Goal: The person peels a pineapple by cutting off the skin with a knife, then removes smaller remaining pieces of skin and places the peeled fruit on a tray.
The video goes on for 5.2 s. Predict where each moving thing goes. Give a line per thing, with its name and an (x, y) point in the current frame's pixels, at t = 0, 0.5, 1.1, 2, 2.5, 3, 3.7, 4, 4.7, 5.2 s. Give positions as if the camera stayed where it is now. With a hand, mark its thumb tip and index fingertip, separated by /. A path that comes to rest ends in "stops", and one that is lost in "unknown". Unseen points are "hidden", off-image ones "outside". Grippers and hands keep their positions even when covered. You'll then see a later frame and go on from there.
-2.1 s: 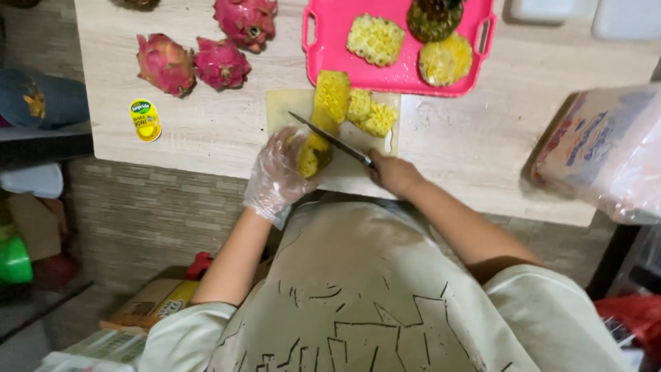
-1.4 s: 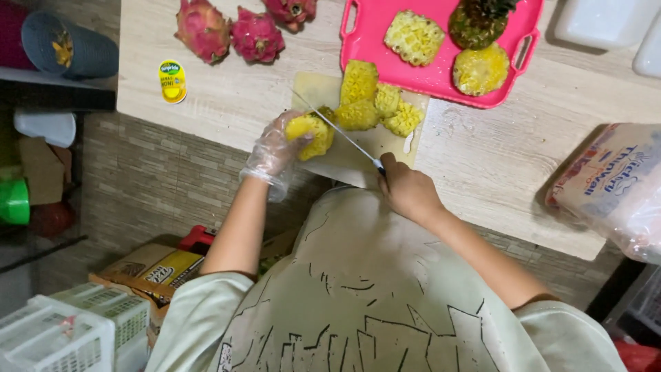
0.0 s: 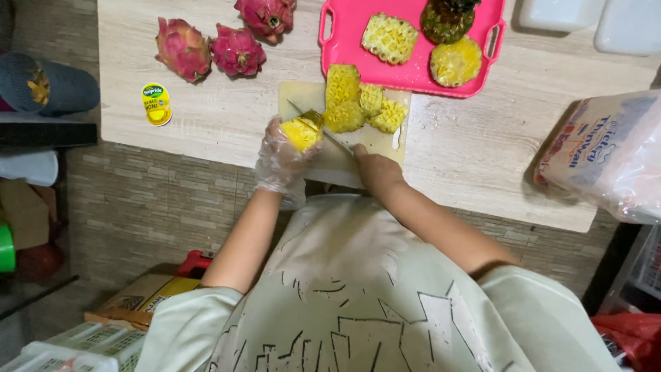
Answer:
kitchen knife with black handle: (335, 139) (348, 148) (338, 168) (343, 132) (341, 130) (359, 139) (356, 147) (355, 144) (359, 142) (361, 146)
peeled pineapple: (301, 134) (294, 137) (289, 154) (264, 139) (276, 120) (271, 140) (273, 140) (265, 155) (265, 148) (260, 148)
narrow pineapple peel strip: (313, 119) (321, 97) (314, 96) stops
left hand: (322, 143)/(277, 119) (308, 153)/(273, 123) (282, 157)/(261, 142) (227, 131)/(256, 108) (242, 126)/(273, 104) (238, 138)/(265, 116) (247, 146)/(271, 128) (238, 157)/(262, 137) (235, 151)/(259, 134) (225, 154)/(250, 133)
right hand: (369, 169)/(363, 164) (368, 176)/(370, 166) (358, 193)/(358, 175) (381, 184)/(374, 174) (378, 177)/(375, 170) (391, 179)/(396, 172) (389, 162)/(393, 142) (394, 160)/(394, 142) (390, 159)/(389, 146) (395, 164)/(396, 151)

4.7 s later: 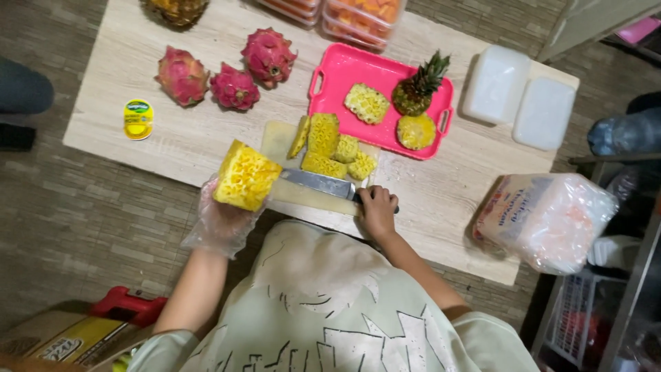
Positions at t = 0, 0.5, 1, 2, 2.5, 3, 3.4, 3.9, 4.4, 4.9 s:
kitchen knife with black handle: (333, 186) (334, 190) (346, 193) (356, 188) stops
peeled pineapple: (247, 177) (243, 176) (238, 172) (220, 194) (211, 204) (221, 195) (224, 195) (223, 194) (223, 193) (217, 190)
large pineapple peel slab: (323, 134) (323, 134) (323, 134) (322, 136) (329, 138) (378, 118) stops
pineapple peel piece: (346, 149) (346, 149) (346, 149) (346, 149) (346, 149) (337, 143) (344, 129) (339, 106) stops
pineapple peel piece: (362, 166) (362, 166) (362, 166) (362, 166) (362, 166) (362, 166) (362, 166) (352, 157) (394, 102) (390, 111)
narrow pineapple peel strip: (299, 136) (299, 136) (299, 136) (300, 139) (312, 126) (377, 78) stops
left hand: (218, 175)/(243, 163) (209, 175)/(236, 160) (205, 177)/(231, 161) (192, 187)/(218, 178) (183, 203)/(208, 189) (192, 196)/(215, 184) (193, 196)/(220, 186) (194, 194)/(218, 184) (194, 192)/(219, 181) (182, 189)/(210, 176)
right hand: (357, 206)/(357, 194) (360, 211)/(362, 199) (370, 215)/(375, 205) (308, 118)/(317, 111) (328, 124)/(335, 109) (353, 148)/(358, 135) (365, 128)/(366, 119) (363, 167)/(366, 150) (385, 141)/(394, 122) (337, 175)/(341, 168)

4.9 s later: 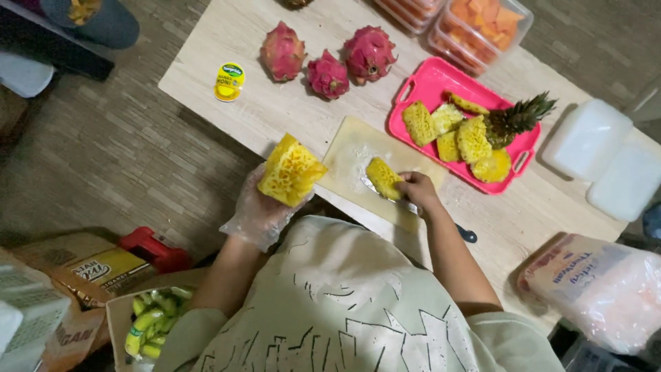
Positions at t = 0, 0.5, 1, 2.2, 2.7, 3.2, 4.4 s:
peeled pineapple: (291, 170) (278, 148) (262, 122) outside outside outside hidden
pineapple peel piece: (384, 178) (485, 139) stops
left hand: (262, 162)/(287, 155) (251, 140)/(276, 134) (229, 116)/(262, 106) outside outside outside outside
right hand: (395, 184)/(399, 178) (492, 158)/(502, 160) (430, 173)/(444, 161) outside outside unknown

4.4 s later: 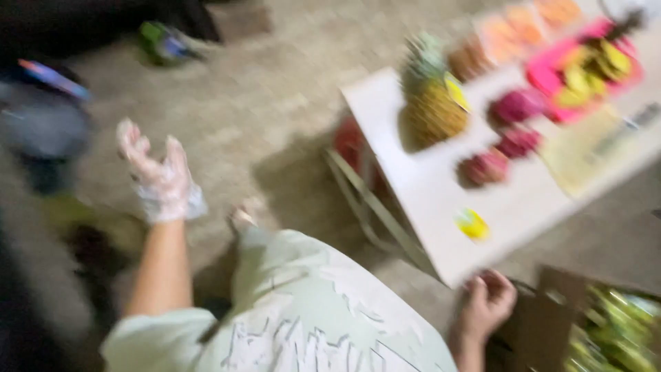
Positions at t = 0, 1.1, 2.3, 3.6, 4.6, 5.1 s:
kitchen knife with black handle: (624, 132) (624, 132) (624, 132) (624, 132) (596, 169) (620, 163)
unpeeled pineapple: (436, 110) (449, 138) (535, 170) (632, 191) (622, 187) (605, 184)
pineapple label tag with white back: (456, 95) hidden (492, 238) (436, 225) stops
left hand: (174, 142)/(131, 128) (472, 167)/(464, 159) (521, 250)/(512, 263) outside/(637, 183) (618, 233)/(581, 202) (600, 218)/(580, 210)
right hand: (482, 277)/(498, 274) (547, 183)/(548, 173) (585, 156)/(595, 151) (628, 195)/(644, 169) (637, 166)/(632, 158) outside/(656, 178)

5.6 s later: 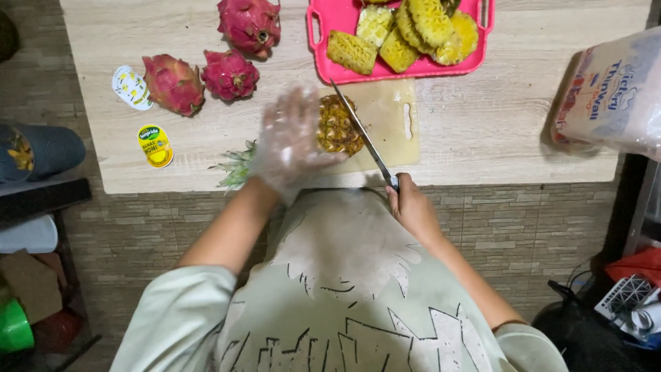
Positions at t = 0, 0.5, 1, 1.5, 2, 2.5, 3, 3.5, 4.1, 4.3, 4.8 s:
kitchen knife with black handle: (370, 147) (374, 157) (361, 129) (370, 151) (363, 144) (370, 150) (388, 170) (376, 80) outside (417, 31) (362, 151)
unpeeled pineapple: (328, 126) (339, 128) (339, 136) (342, 131) (347, 135) (342, 132) (333, 136) (309, 135) (308, 136) (326, 131) (349, 122)
round pineapple end slice: hidden hidden hidden hidden hidden (391, 119) (391, 119) (367, 112) (366, 25) stops
left hand: (357, 155)/(316, 92) (358, 170)/(334, 102) (357, 167)/(333, 105) (358, 168)/(336, 106) (360, 162)/(337, 104) (354, 165)/(334, 105) (344, 168)/(321, 105) (286, 165)/(279, 154) (284, 161)/(276, 152) (307, 155)/(294, 146) (319, 148)/(317, 139)
right hand: (390, 189)/(396, 184) (385, 206)/(401, 209) (373, 172)/(382, 168) (389, 196)/(392, 188) (383, 188)/(389, 181) (384, 189)/(391, 185) (397, 196)/(405, 189) (378, 127)/(392, 120) (402, 62)/(411, 46) (410, 104)/(418, 106) (375, 201)/(389, 199)

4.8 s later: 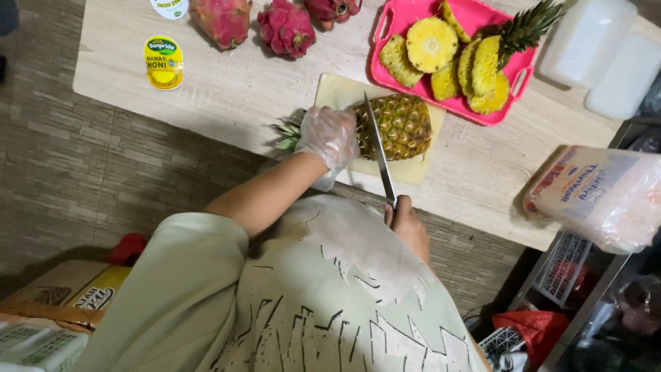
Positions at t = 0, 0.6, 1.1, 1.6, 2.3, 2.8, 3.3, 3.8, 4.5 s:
kitchen knife with black handle: (381, 157) (377, 150) (372, 154) (369, 143) (366, 128) (367, 145) (366, 157) (363, 155) (520, 212)
unpeeled pineapple: (393, 127) (395, 125) (392, 130) (394, 143) (395, 130) (394, 124) (394, 128) (405, 129) (405, 129)
leafy pineapple crown: hidden hidden hidden hidden hidden hidden hidden (325, 120) outside
left hand: (346, 139)/(346, 129) (348, 139)/(344, 128) (349, 145)/(344, 129) (350, 158)/(347, 148) (348, 143)/(347, 134) (352, 145)/(347, 126) (354, 143)/(346, 125) (342, 141)/(331, 117) (427, 21)/(399, 0)
right hand: (385, 207)/(394, 209) (375, 203)/(386, 206) (371, 199)/(383, 200) (365, 187)/(376, 188) (364, 180)/(372, 183) (365, 190)/(373, 195) (363, 195)/(372, 197) (359, 191)/(367, 194) (472, 235)/(481, 232)

